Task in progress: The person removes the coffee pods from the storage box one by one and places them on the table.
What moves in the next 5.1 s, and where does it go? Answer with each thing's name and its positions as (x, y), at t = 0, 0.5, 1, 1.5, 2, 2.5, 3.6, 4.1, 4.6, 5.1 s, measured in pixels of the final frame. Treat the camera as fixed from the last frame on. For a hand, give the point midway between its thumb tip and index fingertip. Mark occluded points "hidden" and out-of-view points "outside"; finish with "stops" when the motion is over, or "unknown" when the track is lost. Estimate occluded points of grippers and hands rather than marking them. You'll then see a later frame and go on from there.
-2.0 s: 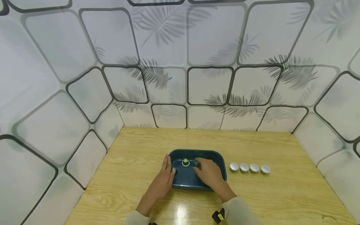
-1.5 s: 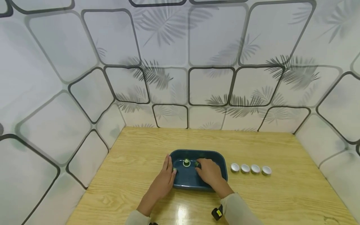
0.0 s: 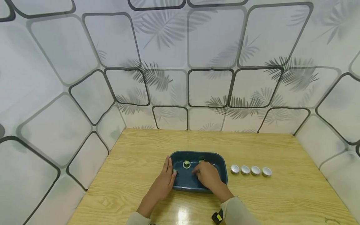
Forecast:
green coffee pod with silver lid: hidden hidden (196, 174) (195, 174) (197, 174) (201, 174) (210, 177) (220, 178) (230, 179) (236, 180)
right hand: (194, 173) (194, 169) (194, 173) (194, 174) (195, 174) (201, 175) (209, 178) (219, 178) (228, 178) (234, 180)

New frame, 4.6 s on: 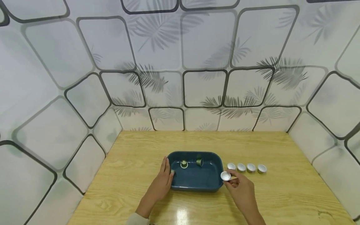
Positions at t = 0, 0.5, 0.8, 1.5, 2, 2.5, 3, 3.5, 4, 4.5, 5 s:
green coffee pod with silver lid: (226, 176) (232, 178) stops
right hand: (225, 176) (230, 178) (233, 179) (232, 179) (233, 179) (233, 179) (238, 179) (235, 172) (229, 168) (218, 165) (206, 166)

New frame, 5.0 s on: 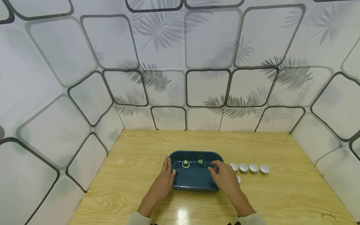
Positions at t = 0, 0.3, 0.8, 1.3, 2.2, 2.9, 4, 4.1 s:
right hand: (209, 166) (206, 165) (202, 162) (198, 161) (201, 165) (199, 165) (203, 168) (204, 168)

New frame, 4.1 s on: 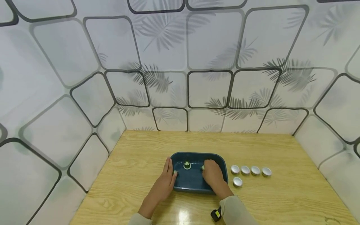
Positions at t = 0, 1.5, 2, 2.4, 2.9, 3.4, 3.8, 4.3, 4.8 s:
green coffee pod with silver lid: (203, 167) (205, 170) (210, 171) (213, 172) (217, 174) (225, 177) (232, 178) (238, 181) (244, 183)
right hand: (205, 170) (204, 170) (209, 172) (212, 172) (217, 175) (224, 177) (231, 178) (236, 180) (243, 183)

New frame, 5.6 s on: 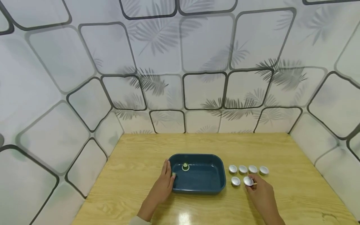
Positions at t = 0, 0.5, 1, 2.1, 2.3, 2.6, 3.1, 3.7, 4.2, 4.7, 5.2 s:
right hand: (247, 182) (247, 181) (246, 182) (248, 181) (250, 182) (252, 181) (246, 175) (227, 176) (214, 178) (207, 179) (199, 173)

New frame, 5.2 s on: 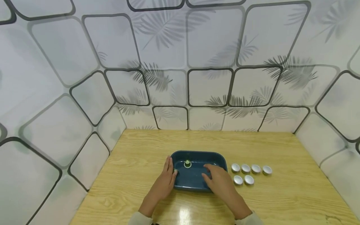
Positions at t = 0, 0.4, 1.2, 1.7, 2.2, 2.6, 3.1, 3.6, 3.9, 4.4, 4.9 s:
green coffee pod with silver lid: (188, 164) (188, 164) (188, 164) (187, 164) (186, 165) (185, 165) (187, 167) (188, 169) (189, 170) (191, 170) (193, 170)
right hand: (202, 171) (197, 168) (190, 165) (186, 164) (185, 165) (186, 166) (187, 167) (188, 167) (190, 167) (194, 169) (195, 169)

